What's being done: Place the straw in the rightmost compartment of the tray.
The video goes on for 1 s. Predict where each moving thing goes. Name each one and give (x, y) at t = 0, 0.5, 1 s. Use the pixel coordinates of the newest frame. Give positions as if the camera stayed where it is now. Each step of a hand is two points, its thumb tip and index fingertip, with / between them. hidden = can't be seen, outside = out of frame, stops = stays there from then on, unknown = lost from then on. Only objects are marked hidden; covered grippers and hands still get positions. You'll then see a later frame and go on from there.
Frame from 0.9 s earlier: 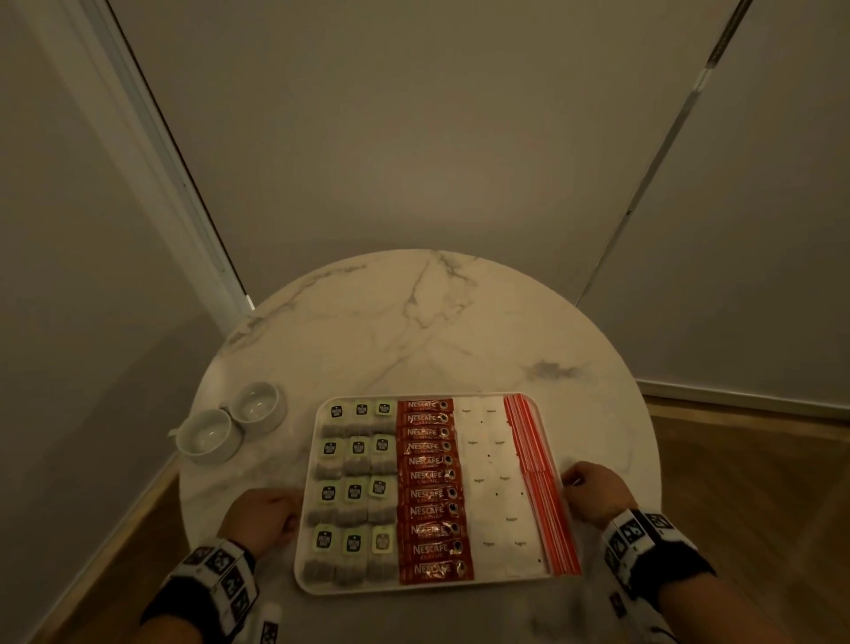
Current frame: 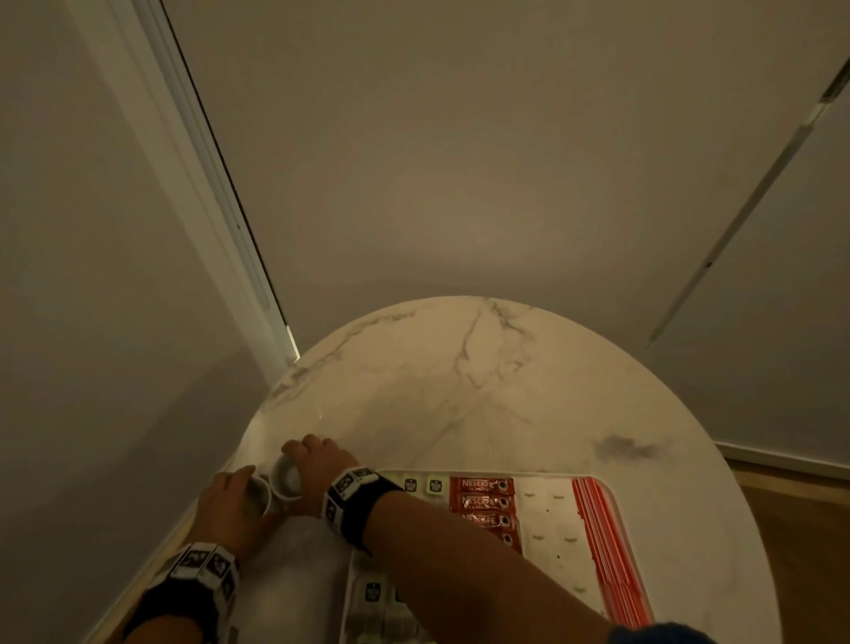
small white cup: (250, 495) (416, 406) (461, 425)
small white cup: (294, 477) (479, 394) (521, 421)
left hand: (282, 514)/(251, 471) (436, 427)/(414, 379) (478, 447)/(463, 395)
right hand: (289, 505)/(288, 448) (466, 422)/(468, 372) (508, 444)/(515, 397)

